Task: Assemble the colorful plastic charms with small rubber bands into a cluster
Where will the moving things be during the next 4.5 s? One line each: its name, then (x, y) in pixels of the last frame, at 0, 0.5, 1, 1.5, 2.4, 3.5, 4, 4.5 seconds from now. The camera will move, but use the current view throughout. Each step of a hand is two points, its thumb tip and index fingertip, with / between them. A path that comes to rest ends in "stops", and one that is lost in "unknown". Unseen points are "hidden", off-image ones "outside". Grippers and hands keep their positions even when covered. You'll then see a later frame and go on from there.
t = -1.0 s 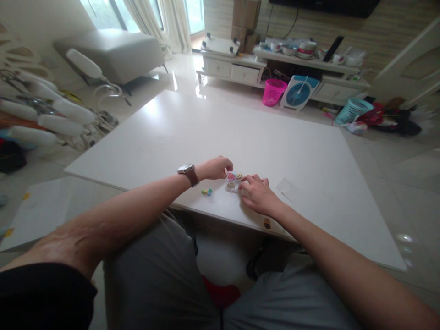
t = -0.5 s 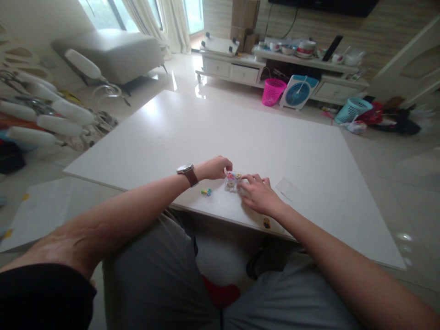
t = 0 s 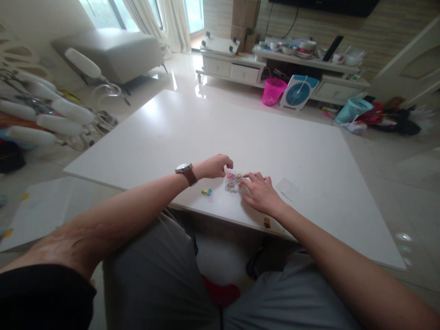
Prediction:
left hand: (223, 172)/(231, 171) (240, 183)/(250, 178) (243, 185)/(250, 180) (235, 185)/(240, 173) (232, 189)/(242, 175) stops

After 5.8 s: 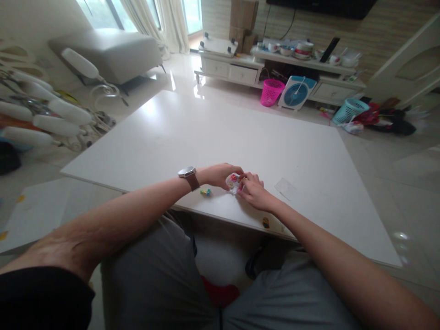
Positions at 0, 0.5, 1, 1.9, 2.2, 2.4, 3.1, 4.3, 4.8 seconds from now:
small pink charm: (241, 186) (244, 178) (244, 176) (244, 175) (244, 173) (243, 171) stops
left hand: (233, 190)/(244, 178) (244, 182)/(245, 181) (242, 177)/(244, 179) (241, 174)/(244, 177) (241, 172)/(243, 174) (239, 169)/(242, 172) (236, 168)/(239, 170) unknown
right hand: (239, 190)/(238, 188) (243, 177)/(244, 180) (245, 173)/(243, 179) (242, 178)/(244, 177) (244, 176)/(244, 176) (245, 175)/(244, 174) (244, 179)/(241, 172) stops

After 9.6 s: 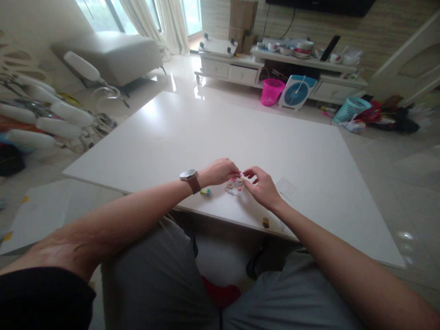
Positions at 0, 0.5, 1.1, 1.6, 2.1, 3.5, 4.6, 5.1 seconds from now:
left hand: (239, 175)/(236, 180) (242, 180)/(238, 182) (239, 191)/(241, 180) (234, 193)/(244, 181) (234, 195)/(243, 183) (233, 194)/(241, 181) (209, 192)/(213, 190) (211, 189)/(216, 188)
right hand: (244, 180)/(242, 176) (241, 179)/(241, 177) (242, 181)/(241, 182) (239, 193)/(237, 193) (242, 192)/(237, 194) (243, 193)/(240, 195) stops

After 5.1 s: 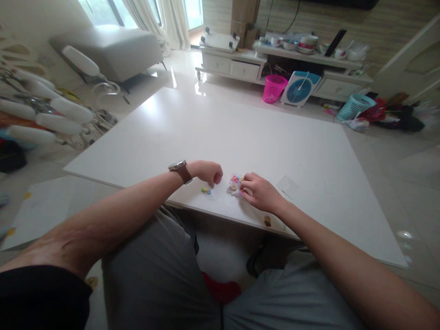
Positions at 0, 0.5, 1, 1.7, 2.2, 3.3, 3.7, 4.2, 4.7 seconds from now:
small green charm: (212, 186) hidden hidden (244, 178) (243, 177) (245, 175) stops
left hand: (212, 187)/(217, 185) (229, 179)/(231, 179) (239, 185)/(239, 182) (244, 181)/(243, 178) (244, 179)/(242, 175) (242, 181)/(244, 178) stops
right hand: (242, 191)/(243, 195) (240, 187)/(241, 188) (237, 187)/(241, 186) (243, 181)/(245, 182) (243, 180)/(244, 181) (247, 178)/(249, 186) (248, 176)/(249, 183) (247, 178)/(249, 183) (247, 179)/(252, 185)

